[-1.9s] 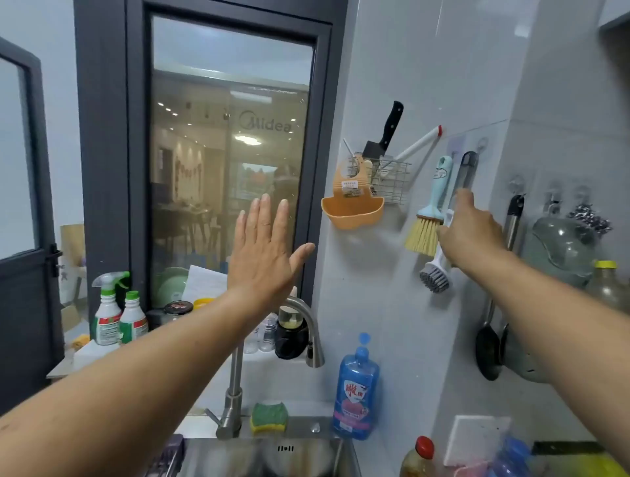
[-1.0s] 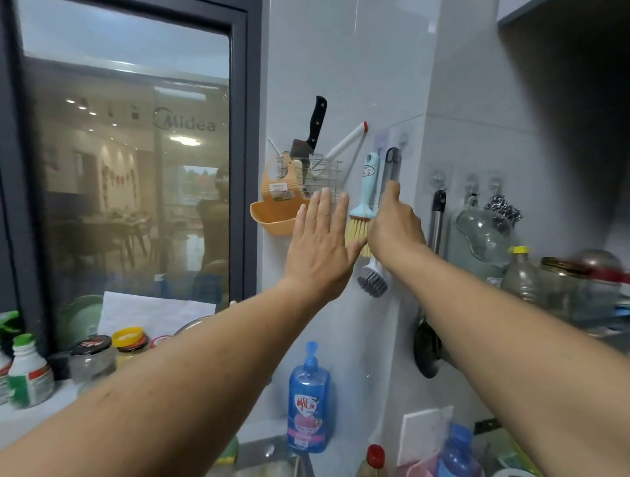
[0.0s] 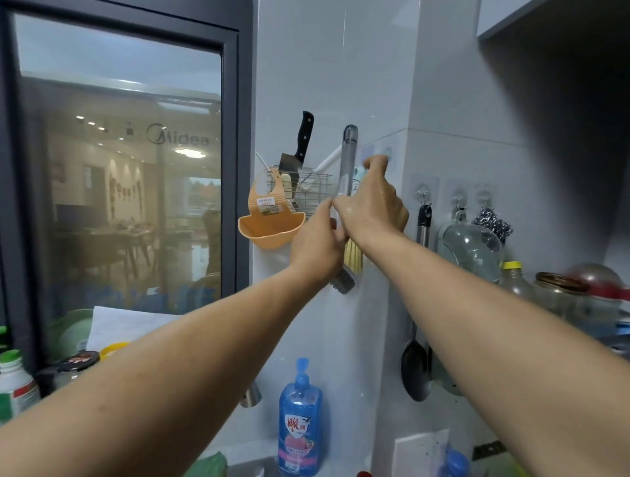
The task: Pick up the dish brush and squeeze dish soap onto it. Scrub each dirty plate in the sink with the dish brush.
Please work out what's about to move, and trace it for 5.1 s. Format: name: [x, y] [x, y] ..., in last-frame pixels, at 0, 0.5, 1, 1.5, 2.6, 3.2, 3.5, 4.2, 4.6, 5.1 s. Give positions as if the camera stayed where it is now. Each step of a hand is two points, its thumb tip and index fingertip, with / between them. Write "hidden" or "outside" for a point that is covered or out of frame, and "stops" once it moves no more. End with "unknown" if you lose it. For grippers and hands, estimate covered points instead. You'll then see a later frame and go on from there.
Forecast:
white dish brush with gray handle: [344, 207] [271, 263] [219, 391] outside [290, 440] [293, 436] [291, 432] [282, 461] outside outside
left hand: [343, 224]/[344, 206] [268, 286]/[270, 264] [202, 396]/[215, 380] [193, 440]/[205, 389] [273, 371]/[308, 358] [270, 375]/[301, 351] [270, 378]/[302, 353] [255, 402]/[276, 379] outside outside
right hand: [347, 197]/[367, 168] [276, 246]/[293, 199] [202, 397]/[222, 392] outside [285, 436]/[277, 446] [288, 434]/[282, 434] [286, 429]/[281, 431] [280, 462]/[272, 476] outside outside

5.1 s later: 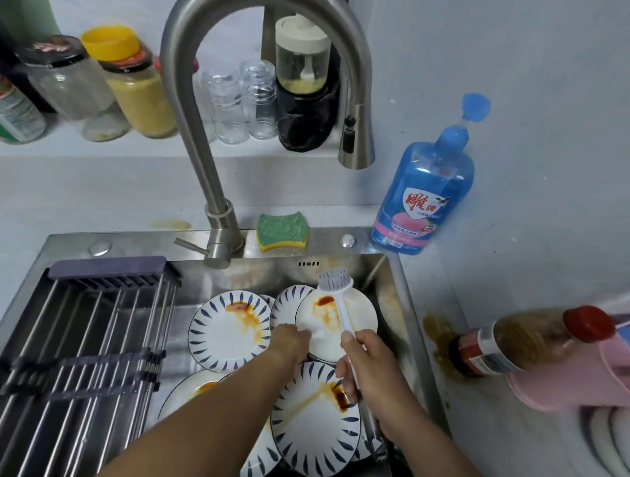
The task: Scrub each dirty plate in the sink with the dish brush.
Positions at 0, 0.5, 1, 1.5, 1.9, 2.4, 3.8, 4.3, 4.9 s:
white dish brush with gray handle: [348, 331] [369, 334] [370, 337] [329, 378] [285, 417] [310, 424] [303, 416] [319, 358] [329, 347]
white bowl with thin dark rim: [336, 323] [336, 323] [337, 320] [292, 327] [271, 354] [267, 344] [274, 361] [266, 356] [258, 346]
left hand: [306, 331]/[301, 332] [309, 338]/[302, 327] [304, 343]/[308, 319] [255, 372]/[264, 329] [214, 408]/[231, 349] [215, 411]/[228, 342] [219, 430]/[241, 350] [205, 420]/[227, 337] [207, 361]/[212, 323]
right hand: [344, 334]/[340, 348] [364, 340]/[362, 351] [371, 338]/[362, 323] [336, 379]/[312, 352] [286, 422]/[263, 395] [315, 427]/[276, 407] [298, 423]/[264, 389] [316, 365]/[285, 332] [338, 352]/[302, 321]

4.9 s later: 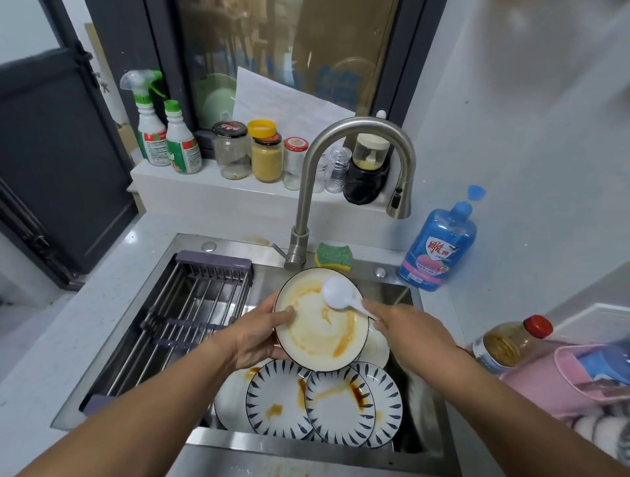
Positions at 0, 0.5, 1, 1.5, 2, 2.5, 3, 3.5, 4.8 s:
white dish brush with gray handle: [374, 316] [375, 322] [371, 314] [373, 353] [362, 364] [386, 317] [381, 331] [363, 315] [368, 323]
white bowl with thin dark rim: [321, 319] [319, 313] [320, 314] [314, 307] [321, 320] [315, 315] [317, 322] [302, 327] [285, 299]
left hand: [296, 315]/[298, 295] [286, 290]/[298, 291] [286, 291]/[299, 290] [282, 287]/[292, 286] [286, 297]/[297, 303] [279, 282]/[293, 299] [319, 379]/[351, 338] [315, 331]/[315, 300] [265, 278]/[287, 282]
right hand: [380, 318]/[359, 299] [378, 324]/[358, 306] [383, 319]/[357, 303] [382, 357]/[357, 348] [359, 365]/[335, 350] [357, 314]/[369, 326] [357, 330]/[358, 333] [356, 313]/[344, 297] [365, 322]/[356, 309]

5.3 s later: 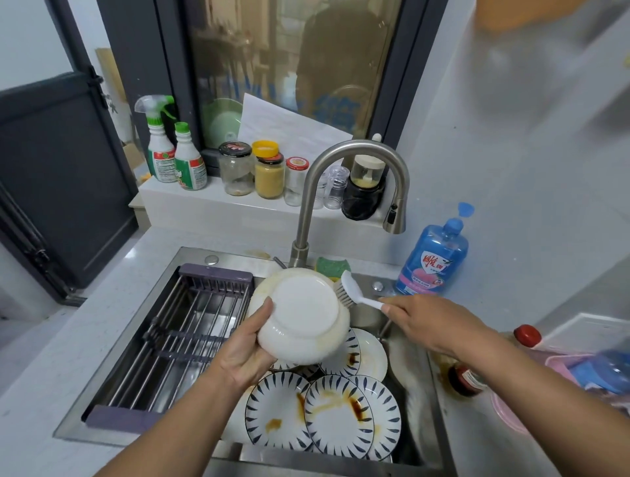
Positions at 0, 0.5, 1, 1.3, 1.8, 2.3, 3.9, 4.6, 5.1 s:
white dish brush with gray handle: [386, 308] [365, 310] [375, 317] [373, 314] [376, 288] [384, 289] [377, 293] [345, 314] [329, 357]
white bowl with thin dark rim: [300, 315] [309, 320] [306, 318] [315, 300] [315, 325] [295, 301] [307, 330] [224, 296] [196, 308]
left hand: [282, 300]/[296, 301] [288, 294]/[301, 301] [286, 294]/[297, 298] [296, 288]/[314, 290] [307, 335]/[318, 305] [286, 306]/[285, 281] [298, 344]/[301, 316] [238, 323]/[255, 297] [211, 321]/[227, 294]
right hand: [383, 303]/[379, 307] [363, 313]/[359, 304] [376, 317]/[378, 324] [341, 302]/[347, 305] [347, 294]/[342, 268] [384, 286]/[367, 274] [374, 292]/[358, 281] [343, 313]/[329, 302] [326, 343]/[319, 339]

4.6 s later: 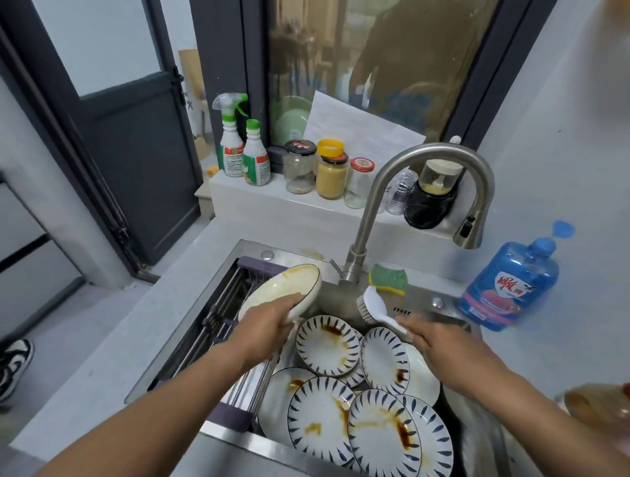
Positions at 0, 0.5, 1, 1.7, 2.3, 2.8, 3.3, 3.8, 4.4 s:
white dish brush with gray handle: [406, 331] [383, 375] [392, 393] [435, 384] [435, 375] [429, 387] [436, 379] [443, 370] [433, 346]
white bowl with thin dark rim: [281, 295] [251, 302] [254, 306] stops
white plate with blue-striped rim: [384, 361] [384, 361] [384, 361] [384, 361] [379, 362] [379, 355] [377, 343] [378, 337] [388, 354]
left hand: [292, 324]/[311, 300] [264, 316]/[280, 291] [270, 340]/[283, 300] [353, 367]/[344, 366] [370, 360]/[361, 359] [362, 352]/[365, 344] [358, 347]/[363, 325] [365, 365]/[369, 327] [363, 380]/[377, 340]
right hand: [404, 331]/[388, 316] [382, 360]/[372, 352] [401, 385]/[383, 373] [434, 383]/[425, 371] [430, 370]/[428, 382] [423, 387]/[424, 395] [434, 378]/[428, 369] [446, 370]/[429, 363] [432, 346]/[418, 346]

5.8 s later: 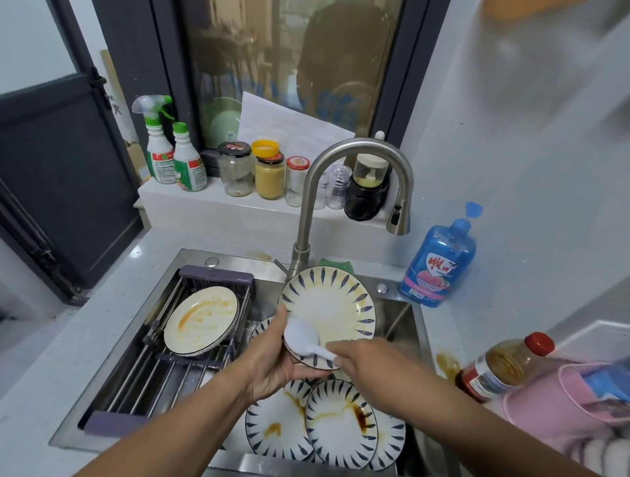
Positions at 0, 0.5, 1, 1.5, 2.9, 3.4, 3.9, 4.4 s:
white dish brush with gray handle: [340, 360] [353, 325] [370, 328] [362, 326] [377, 346] [351, 330] [339, 327] [353, 318]
white plate with blue-striped rim: [327, 318] [330, 336] [317, 327] [325, 333] [316, 335] [303, 340] [306, 342] [305, 336]
left hand: [288, 306]/[309, 324] [296, 312]/[313, 316] [285, 309]/[298, 312] [291, 311]/[306, 313] [324, 385]/[358, 345] [307, 346]/[312, 320] [312, 348]/[315, 324] [308, 340]/[312, 308]
right hand: [338, 357]/[330, 360] [361, 327]/[340, 314] [390, 329]/[367, 315] [368, 329]/[353, 313] [349, 337]/[350, 343] [348, 327]/[335, 313] [336, 325]/[322, 308] [348, 318]/[336, 293]

